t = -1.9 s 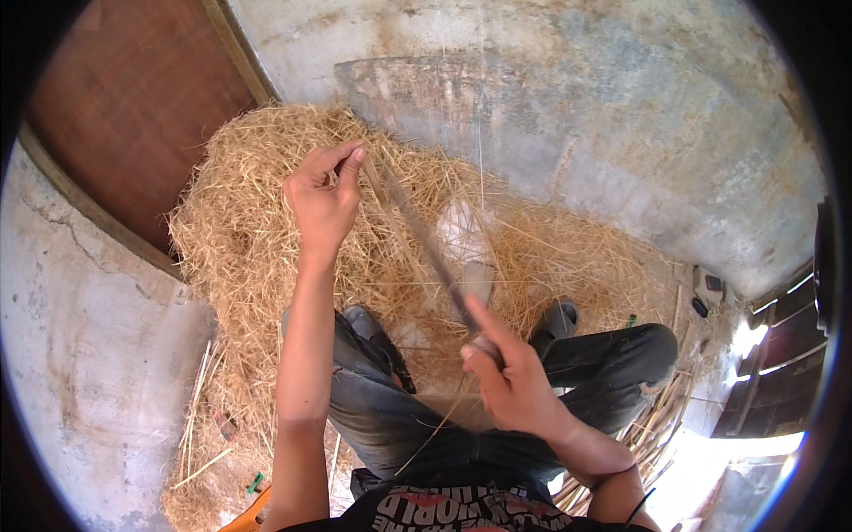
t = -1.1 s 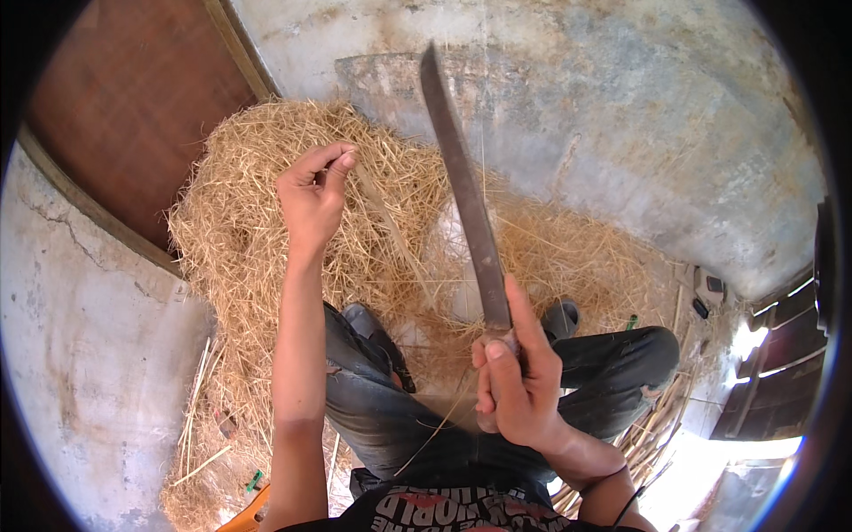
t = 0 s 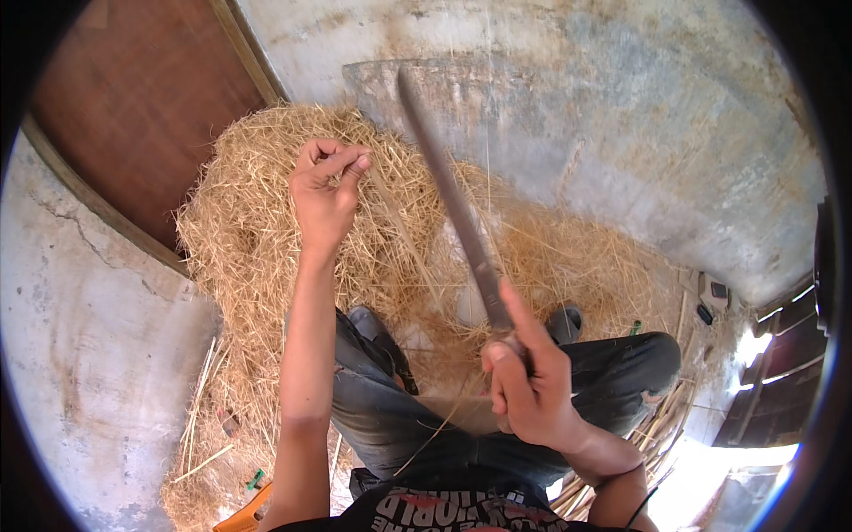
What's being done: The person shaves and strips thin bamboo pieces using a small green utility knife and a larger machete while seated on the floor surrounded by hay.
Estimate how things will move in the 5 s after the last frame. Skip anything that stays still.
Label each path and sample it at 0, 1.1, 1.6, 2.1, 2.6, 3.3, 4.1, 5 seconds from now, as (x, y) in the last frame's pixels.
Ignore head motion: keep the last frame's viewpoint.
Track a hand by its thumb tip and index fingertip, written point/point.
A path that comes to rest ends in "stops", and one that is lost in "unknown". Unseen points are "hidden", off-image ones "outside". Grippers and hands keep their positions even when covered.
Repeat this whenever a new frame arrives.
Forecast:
machete: (477, 255) (455, 283) (468, 359) (470, 226) (482, 229) (455, 298) (497, 239) (484, 339)
thin bamboo strip: (403, 229) (391, 230) (386, 231) (394, 232) (388, 233) (383, 232) (393, 227) (369, 237)
left hand: (364, 162)/(365, 146) (349, 163)/(345, 150) (347, 161)/(342, 149) (354, 160)/(356, 146) (346, 165)/(352, 159) (353, 166)/(346, 156) (364, 161)/(357, 157) (327, 178)/(322, 175)
right hand: (496, 353)/(499, 290) (480, 346)/(483, 300) (468, 370)/(471, 350) (473, 334)/(489, 275) (489, 334)/(498, 274) (478, 365)/(480, 321) (505, 351)/(512, 293) (489, 369)/(493, 345)

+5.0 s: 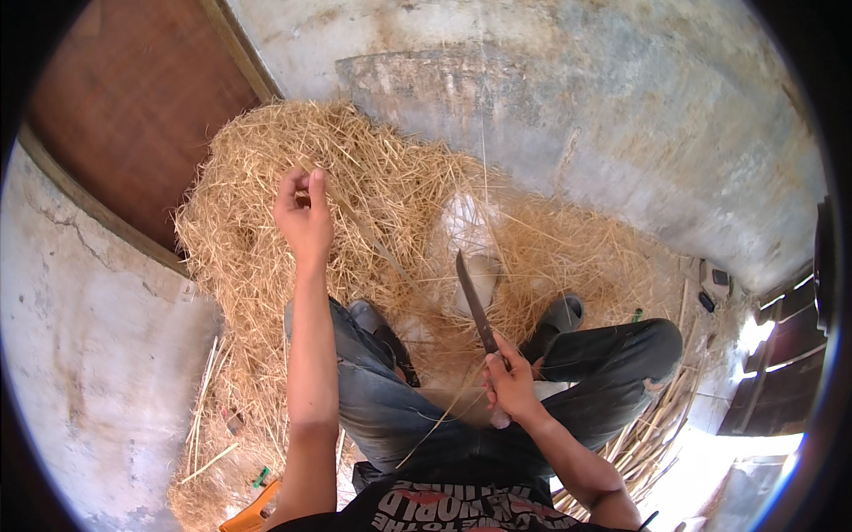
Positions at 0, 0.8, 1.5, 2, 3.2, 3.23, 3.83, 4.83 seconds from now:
machete: (483, 329) (498, 320) (528, 291) (438, 243) (553, 248) (551, 247) (517, 262) (517, 262)
thin bamboo strip: (365, 229) (393, 183) (353, 320) (409, 345) (420, 349) (419, 349) (431, 336) (470, 341)
left hand: (321, 172)/(316, 169) (407, 220)/(415, 224) (363, 245)/(380, 247) (403, 345)/(397, 358) (425, 350)/(429, 331) (425, 351)/(428, 332) (428, 359)/(428, 342) (472, 352)/(462, 348)
right hand: (489, 359)/(493, 335) (498, 358)/(507, 330) (506, 327)/(522, 272) (487, 319)/(477, 280) (547, 271)/(556, 247) (542, 273)/(552, 248) (610, 339)/(606, 316) (685, 294)/(696, 287)

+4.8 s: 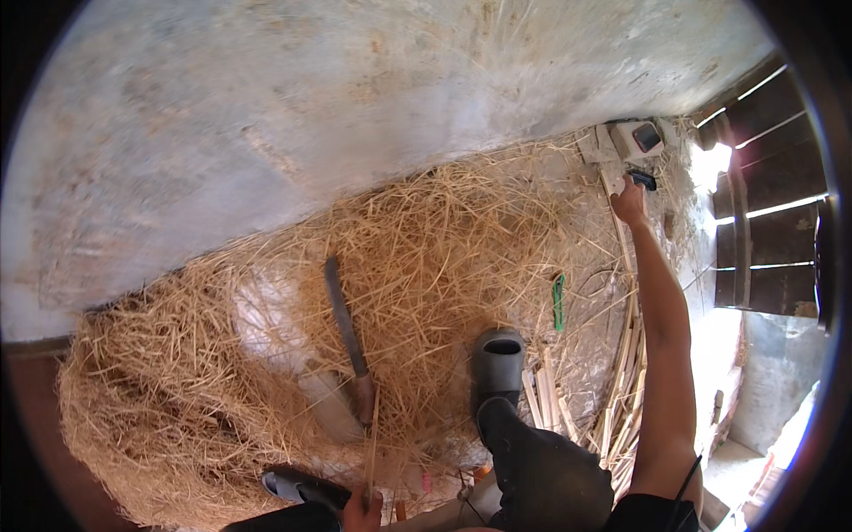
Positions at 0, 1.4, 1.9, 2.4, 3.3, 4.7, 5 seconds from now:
thin bamboo strip: (371, 472) hidden (382, 468) (384, 466) hidden (376, 478) (300, 478)
smartphone in red case: (647, 137) (649, 141) (606, 100) (581, 116) (580, 124) (645, 142) (645, 142)
left hand: (381, 492)/(371, 479) (378, 482)/(377, 477) (394, 481)/(391, 472) (397, 482)/(392, 473) unknown
right hand: (616, 194)/(627, 174) (635, 145)/(646, 149) (614, 113)/(609, 107) (584, 119)/(582, 105) (587, 133)/(583, 111) (499, 221)/(496, 204) (397, 289)/(385, 274)

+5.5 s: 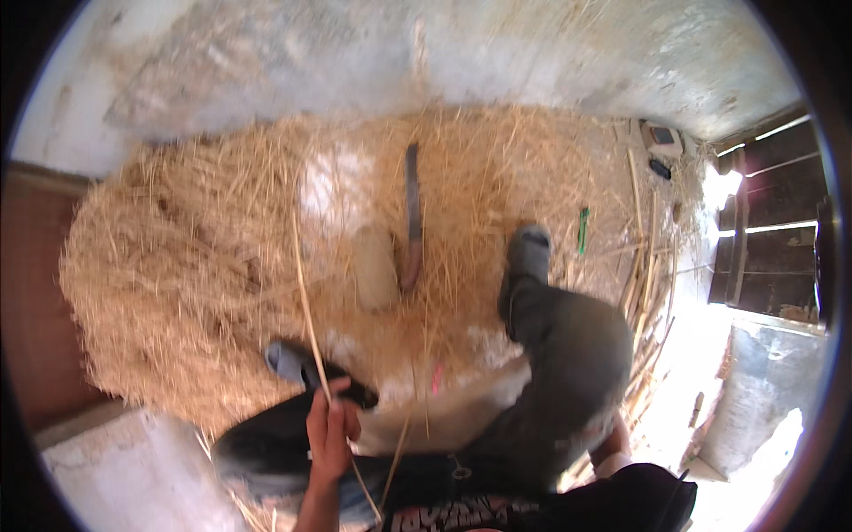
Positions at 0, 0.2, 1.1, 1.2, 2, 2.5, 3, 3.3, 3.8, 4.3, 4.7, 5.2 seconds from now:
thin bamboo strip: (321, 370) (303, 389) (260, 395) (256, 409) (332, 473) (362, 424) (371, 407) (352, 413) (349, 422) (373, 450) (380, 496) (329, 496)
green utility knife: hidden hidden hidden hidden hidden hidden hidden (567, 376) (567, 376) (579, 379) (595, 384) outside
left hand: (334, 402)/(346, 384) (314, 419)/(335, 397) (264, 421)/(291, 392) (269, 442)/(295, 411) (330, 499)/(351, 470) (366, 451)/(380, 427) (375, 439)/(387, 423) (362, 445)/(374, 430) (360, 448)/(371, 431) (381, 485)/(389, 460) (396, 525)/(398, 497) (354, 521)/(343, 493)
right hand: (580, 338)/(585, 329) (599, 355)/(605, 346) (559, 375)/(566, 367) (557, 367)/(564, 360) (541, 342)/(546, 333) (520, 264)/(531, 250) (520, 272)/(534, 255) (439, 343)/(433, 332) (562, 325)/(567, 321) (565, 359)/(581, 351) (581, 331)/(588, 327) (403, 505)/(381, 490)

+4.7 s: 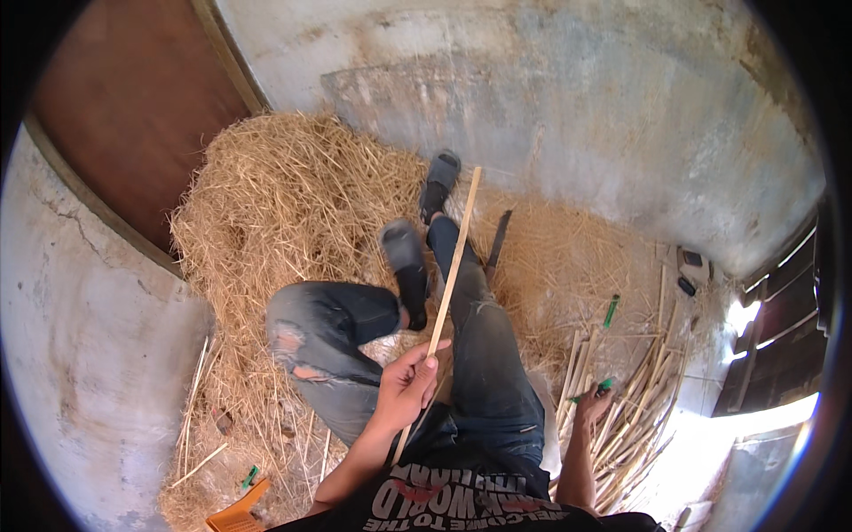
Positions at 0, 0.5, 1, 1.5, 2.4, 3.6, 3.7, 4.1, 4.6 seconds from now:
thin bamboo strip: (441, 319) (399, 310) (397, 315) (429, 308) (407, 332) (418, 340) (419, 345) (406, 334) (400, 359)
green utility knife: (599, 388) (406, 316) (338, 290) (387, 251) (410, 267) (434, 286) (434, 295) (403, 332) (442, 256)
left hand: (432, 359)/(445, 342) (398, 347)/(406, 321) (395, 338)/(398, 312) (417, 376)/(426, 353) (404, 365)/(406, 342) (416, 363)/(420, 346) (415, 371)/(417, 356) (401, 359)/(398, 341) (397, 378)/(399, 358)
right hand: (593, 382)/(600, 384) (466, 307)/(451, 301) (410, 306)/(406, 308) (435, 261)/(441, 267) (429, 278)/(450, 274) (442, 299)/(464, 302) (448, 298)/(470, 301) (416, 345)/(439, 335) (460, 254)/(478, 267)

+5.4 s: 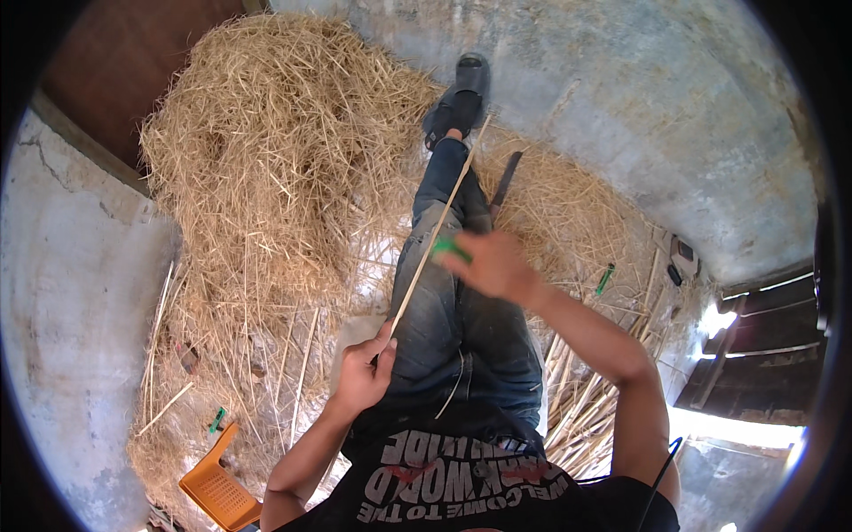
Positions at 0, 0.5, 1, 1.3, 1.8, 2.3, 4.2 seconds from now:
thin bamboo strip: (401, 313) (391, 310) (388, 305) (389, 310) (398, 312) (383, 303) (395, 300)
green utility knife: (453, 249) (484, 205) (481, 178) (482, 188) (501, 182) (447, 229) (528, 165)
left hand: (392, 348)/(392, 326) (383, 340)/(386, 318) (381, 334)/(382, 313) (380, 342)/(383, 322) (383, 341)/(388, 322) (379, 325)/(381, 305) (368, 339)/(370, 320)
right hand: (453, 238)/(477, 237) (469, 190)/(478, 220) (469, 184)/(490, 198) (470, 195)/(481, 215) (484, 185)/(511, 185) (443, 232)/(453, 236) (500, 169)/(495, 176)

